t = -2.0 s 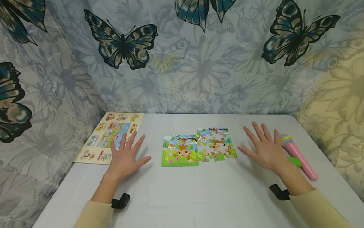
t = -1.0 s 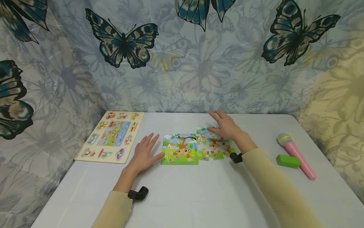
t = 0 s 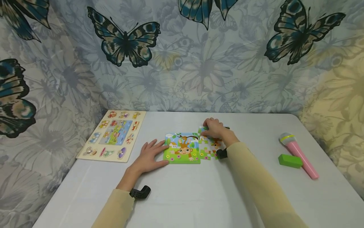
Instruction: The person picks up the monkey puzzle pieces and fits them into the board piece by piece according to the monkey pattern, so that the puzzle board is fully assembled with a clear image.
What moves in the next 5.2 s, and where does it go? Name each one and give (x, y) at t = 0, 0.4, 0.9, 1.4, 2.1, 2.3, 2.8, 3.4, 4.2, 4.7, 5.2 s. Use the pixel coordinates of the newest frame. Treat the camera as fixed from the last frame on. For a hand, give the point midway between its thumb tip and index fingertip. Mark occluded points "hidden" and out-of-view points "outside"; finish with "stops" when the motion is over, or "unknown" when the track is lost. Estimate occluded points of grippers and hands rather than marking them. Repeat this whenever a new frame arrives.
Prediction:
cloud corner puzzle piece: (202, 130) (202, 128) (189, 130) (174, 136) (171, 137) stops
right hand: (207, 130) (206, 126) (194, 129) (180, 134) (180, 139) (180, 141) (178, 140) (180, 138) (212, 125) (219, 128) (220, 129)

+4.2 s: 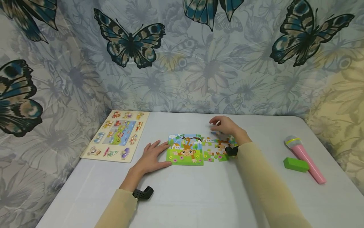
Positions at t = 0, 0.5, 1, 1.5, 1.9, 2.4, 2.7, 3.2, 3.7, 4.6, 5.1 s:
sky and leafy branch puzzle piece: (216, 132) (217, 131) (217, 130) (217, 131) (213, 132) (200, 136) (194, 138) (186, 138) stops
right hand: (215, 126) (223, 130) (224, 130) (226, 128) (221, 128) (208, 134) (203, 135) (195, 136) (193, 138) (190, 142) (197, 136)

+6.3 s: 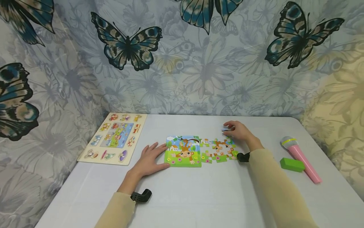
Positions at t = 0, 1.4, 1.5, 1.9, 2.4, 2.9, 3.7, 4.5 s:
dark branch corner puzzle piece: (226, 130) (227, 131) (226, 130) (215, 129) (196, 136) (195, 139) stops
right hand: (229, 129) (232, 130) (231, 129) (220, 128) (201, 134) (197, 139) (196, 140) (195, 141)

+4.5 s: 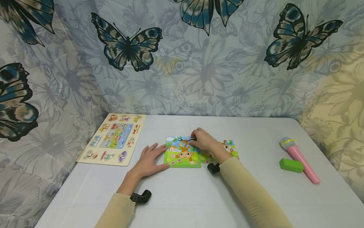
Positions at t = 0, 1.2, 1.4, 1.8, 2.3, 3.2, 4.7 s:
white house puzzle piece: (205, 143) (205, 143) (205, 143) (205, 143) (205, 143) (206, 143) (186, 145)
right hand: (195, 141) (194, 142) (195, 139) (204, 136) (210, 138) (211, 144) (192, 145)

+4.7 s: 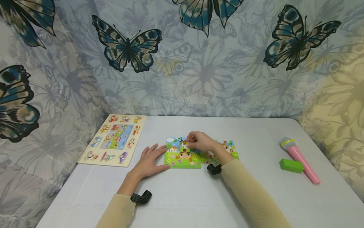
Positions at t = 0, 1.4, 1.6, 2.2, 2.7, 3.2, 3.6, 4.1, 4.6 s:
white house puzzle piece: (186, 145) (173, 150) stops
right hand: (192, 146) (179, 151) (180, 153) (179, 153) (182, 148) (197, 138) (209, 134) (219, 137) (221, 143)

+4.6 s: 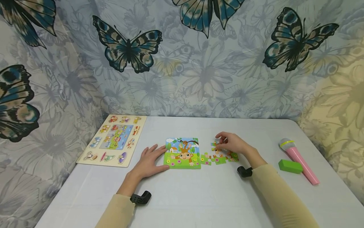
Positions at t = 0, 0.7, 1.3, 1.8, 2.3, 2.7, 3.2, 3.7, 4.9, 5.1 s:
monkey face puzzle piece: (217, 147) (217, 146) (217, 145) (215, 143) (196, 146) (186, 149) (184, 150) stops
right hand: (221, 144) (220, 146) (221, 143) (220, 137) (202, 139) (192, 143) (188, 146) (187, 150) (188, 148) (195, 144)

